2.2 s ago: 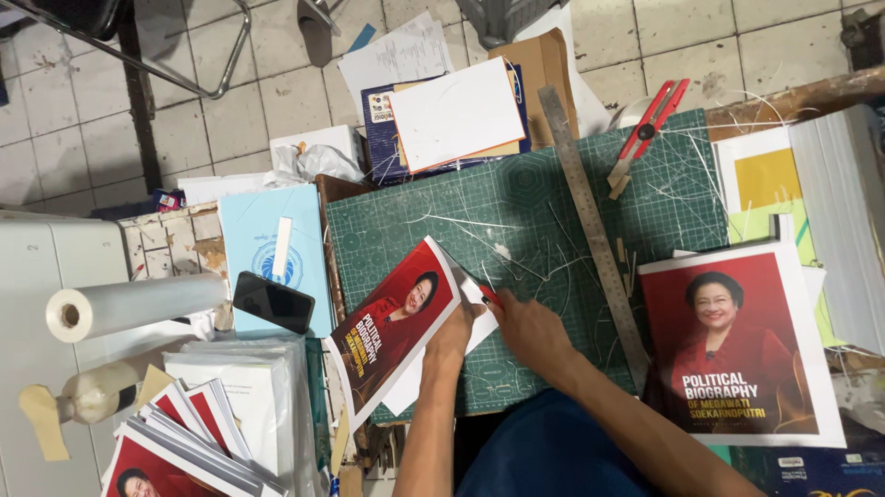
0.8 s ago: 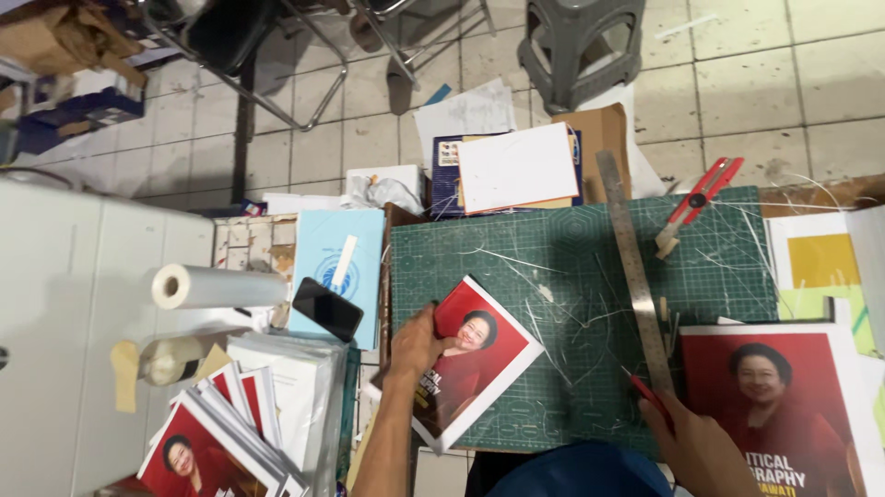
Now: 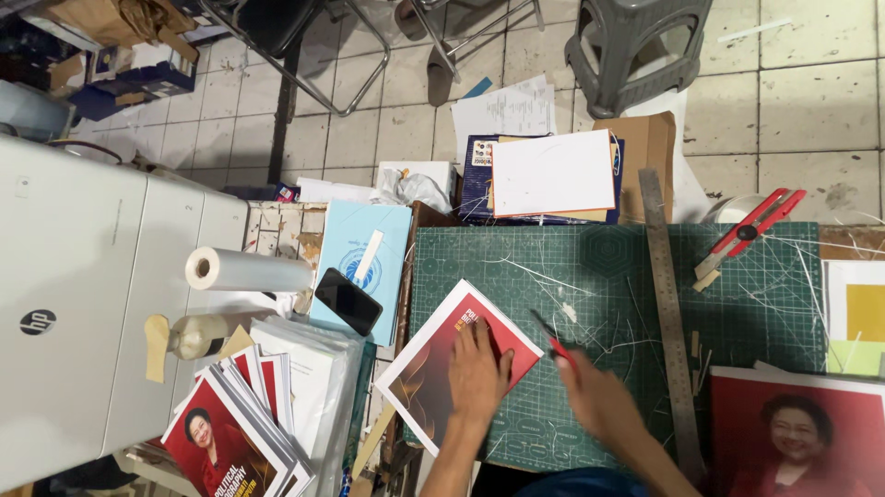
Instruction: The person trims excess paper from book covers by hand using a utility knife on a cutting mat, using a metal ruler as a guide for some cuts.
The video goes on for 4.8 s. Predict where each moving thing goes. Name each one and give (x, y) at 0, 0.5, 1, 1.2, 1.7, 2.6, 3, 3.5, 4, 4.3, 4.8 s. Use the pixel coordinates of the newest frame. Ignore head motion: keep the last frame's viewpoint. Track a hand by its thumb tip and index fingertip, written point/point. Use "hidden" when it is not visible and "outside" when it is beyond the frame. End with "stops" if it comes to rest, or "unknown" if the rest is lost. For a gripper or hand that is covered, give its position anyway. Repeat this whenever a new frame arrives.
red utility knife: (557, 345) (492, 297) (498, 302) (512, 312) (588, 381) (499, 293) (567, 356) (610, 377) (571, 360) (659, 444) (585, 357)
red biography booklet: (456, 366) (454, 363) (456, 359) (457, 358) (463, 357) (458, 358) (463, 358) (461, 356) (457, 356) (454, 357) (428, 364)
left hand: (512, 356)/(479, 318) (513, 351)/(463, 290) (510, 329)/(468, 287) (521, 341)/(471, 286) (529, 343)/(471, 285) (514, 340)/(472, 284) (528, 342)/(471, 284) (531, 344)/(468, 288) (535, 346)/(470, 292) (534, 351)/(468, 301) (479, 376)/(475, 345)
right hand: (563, 360)/(565, 365) (495, 306)/(501, 299) (495, 308)/(506, 306) (512, 317)/(523, 318) (586, 383)/(590, 367) (495, 298)/(509, 295) (570, 363)/(576, 354) (609, 386)/(612, 372) (571, 367)/(577, 356) (651, 446)/(651, 429) (567, 382)/(589, 374)

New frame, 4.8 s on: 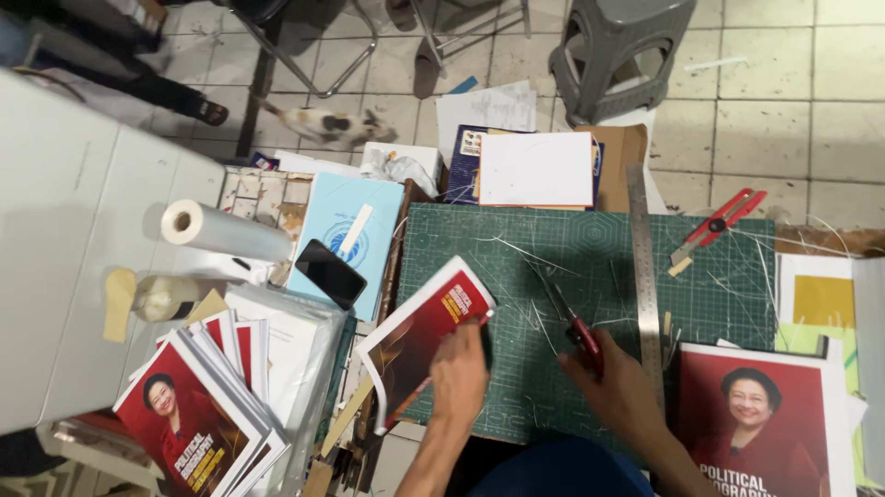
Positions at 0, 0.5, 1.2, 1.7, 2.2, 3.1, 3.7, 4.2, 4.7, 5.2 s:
red utility knife: (581, 335) (542, 344) (586, 361) (624, 408) (612, 387) (622, 463) (607, 454) (616, 463) stops
red biography booklet: (426, 341) (470, 457) (471, 480) (512, 474) (501, 470) (511, 475) (511, 483) (515, 482) stops
left hand: (474, 356)/(471, 325) (469, 384)/(469, 377) (506, 410)/(508, 415) (507, 418)/(521, 430) (528, 390)/(528, 389) (532, 432)/(517, 430) (528, 448)/(521, 447) (529, 456)/(522, 451) (531, 459)/(522, 456) (536, 462)/(528, 454)
right hand: (564, 358)/(583, 353) (491, 395)/(511, 367) (526, 411)/(558, 391) (627, 421)/(616, 385) (558, 415)/(570, 398) (612, 484)/(630, 439) (595, 480)/(618, 427) (606, 491)/(629, 441) (603, 486)/(632, 433) (612, 489)/(636, 435)

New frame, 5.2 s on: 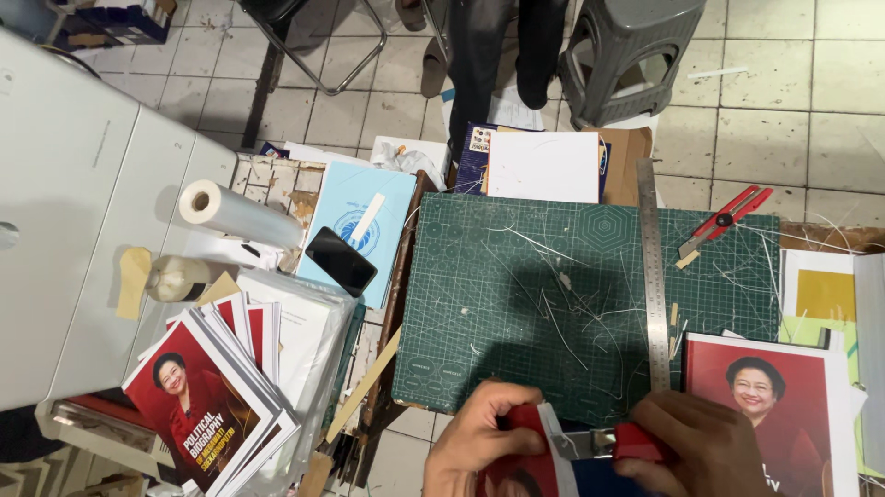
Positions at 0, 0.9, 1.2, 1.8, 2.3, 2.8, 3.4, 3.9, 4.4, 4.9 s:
red utility knife: (625, 442) (649, 441) (630, 453) (650, 341) (609, 386) (592, 348) (558, 335) (527, 305) (501, 298) (521, 322)
red biography booklet: (526, 464) (533, 467) (533, 468) (552, 470) (542, 467) (532, 470) (472, 403) (453, 369) (455, 361) (455, 362)
left hand: (543, 442)/(535, 434) (548, 450)/(546, 437) (549, 452)/(553, 430) (551, 480)/(560, 460) (560, 459)/(564, 439) (546, 447)/(553, 429) (482, 323)/(462, 330) (517, 348)/(479, 305) (503, 322)/(479, 289) (521, 344)/(480, 291)
right hand: (617, 468)/(640, 419) (629, 458)/(650, 422) (617, 475)/(644, 431) (632, 393)/(650, 359) (577, 441)/(570, 408) (560, 402)/(563, 396) (542, 366)/(541, 346) (519, 321)/(527, 308) (504, 309)/(512, 301) (523, 337)/(533, 328)

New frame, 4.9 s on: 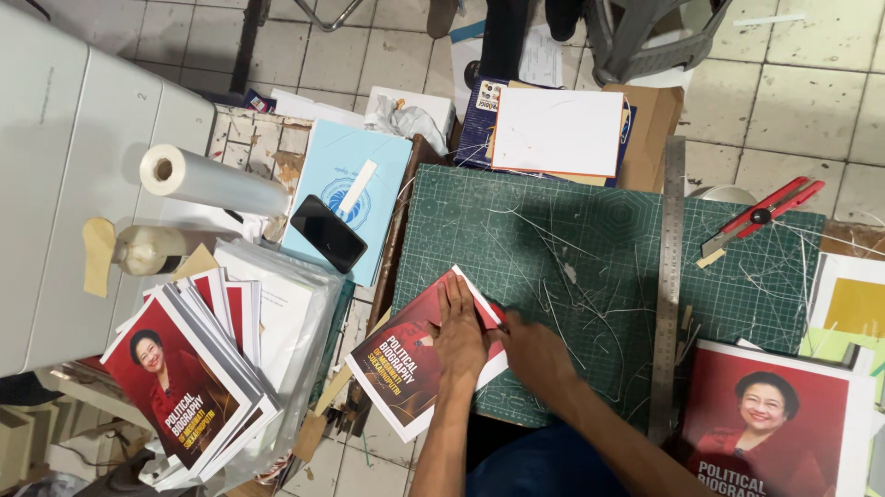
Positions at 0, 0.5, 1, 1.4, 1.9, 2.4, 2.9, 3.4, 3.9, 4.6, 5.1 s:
red utility knife: (499, 315) (540, 355) (568, 368) (501, 310) (566, 391) (491, 281) (522, 341) (601, 411) (596, 383) (469, 289) (451, 279)
red biography booklet: (427, 352) (434, 351) (433, 350) (427, 351) (432, 351) (429, 352) (428, 353) (428, 351) (391, 360) (403, 344) (408, 343)
left hand: (498, 337)/(458, 278) (503, 332)/(459, 273) (506, 342)/(458, 280) (509, 348)/(464, 286) (517, 347)/(463, 284) (512, 349)/(460, 286) (497, 339)/(459, 281) (455, 340)/(411, 288) (415, 384)/(408, 316) (475, 337)/(433, 274) (462, 312)/(437, 271)
right hand: (500, 332)/(512, 321) (537, 375)/(548, 355) (565, 383)/(577, 372) (503, 329)/(514, 314) (568, 412)/(571, 383) (491, 302)/(502, 289) (522, 356)/(532, 341) (599, 433)/(612, 413) (586, 400)/(593, 378) (466, 301)/(474, 288) (451, 289)/(461, 275)

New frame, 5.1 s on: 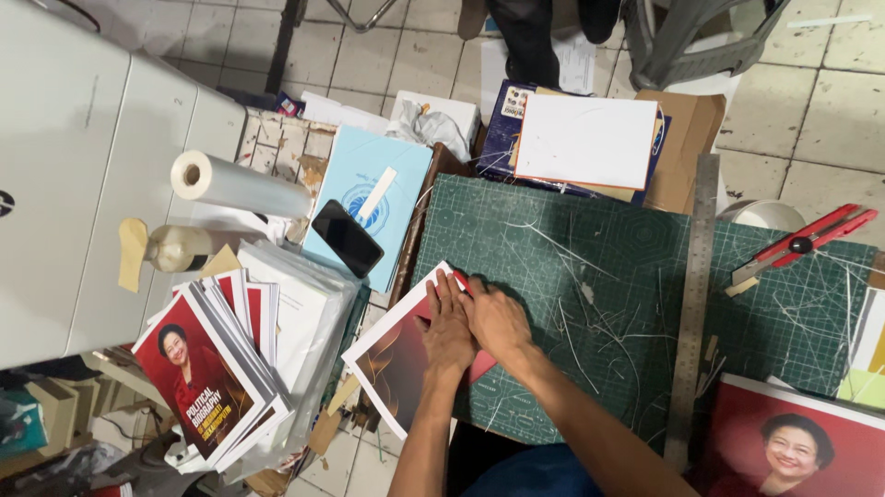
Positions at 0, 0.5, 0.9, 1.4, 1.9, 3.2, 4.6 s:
red utility knife: (463, 283) (508, 324) (568, 390) (514, 314) (577, 400) (413, 355) (761, 459)
red biography booklet: (420, 348) (425, 346) (427, 348) (423, 342) (424, 347) (348, 381) (681, 385)
left hand: (475, 316)/(450, 275) (506, 344)/(449, 269) (504, 343)/(446, 271) (506, 339)/(453, 280) (510, 337)/(457, 283) (378, 385)/(374, 359) (279, 320)/(244, 287)
right hand: (463, 294)/(474, 278) (508, 342)/(522, 337) (565, 410)/(576, 391) (516, 332)/(528, 320) (571, 414)/(582, 395) (382, 368)/(399, 357) (697, 442)/(733, 441)

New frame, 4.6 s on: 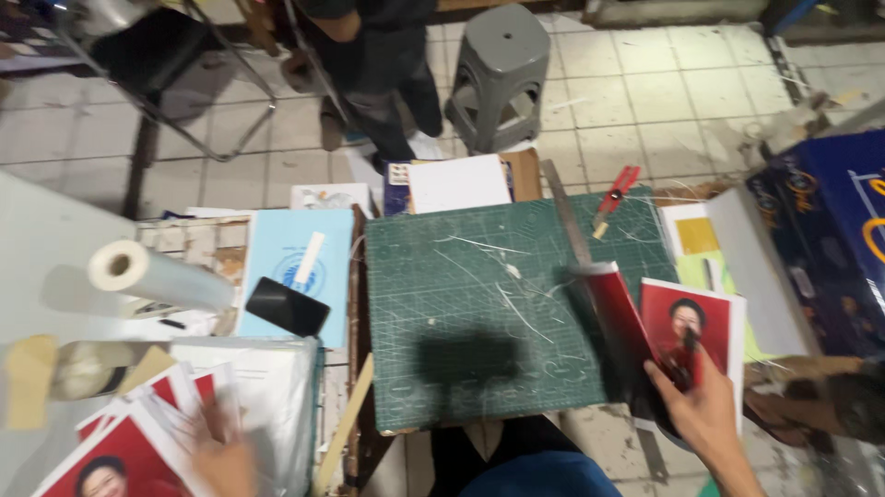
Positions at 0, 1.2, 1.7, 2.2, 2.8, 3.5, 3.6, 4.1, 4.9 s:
red utility knife: (693, 359) (484, 301) (520, 308) (456, 284) (457, 283) (471, 300) (481, 308) (519, 337) (586, 361)
red biography booklet: (625, 338) (711, 352) stops
red biography booklet: (118, 467) (407, 356) (386, 359) (354, 358) (365, 360) (374, 358) (373, 358) (382, 356) (392, 359)
left hand: (278, 383)/(228, 363) (501, 393)/(502, 380) (461, 329)/(444, 316) (446, 334)/(413, 297) (460, 330)/(432, 286) (469, 325)/(442, 302) (471, 326)/(442, 299) (477, 329)/(442, 305) (415, 329)/(375, 292)
right hand: (653, 369)/(672, 356) (470, 312)/(476, 317) (522, 321)/(518, 327) (467, 295)/(463, 285) (464, 291)/(461, 280) (480, 310)/(480, 304) (488, 318)/(489, 312) (526, 346)/(525, 334) (594, 370)/(590, 356)

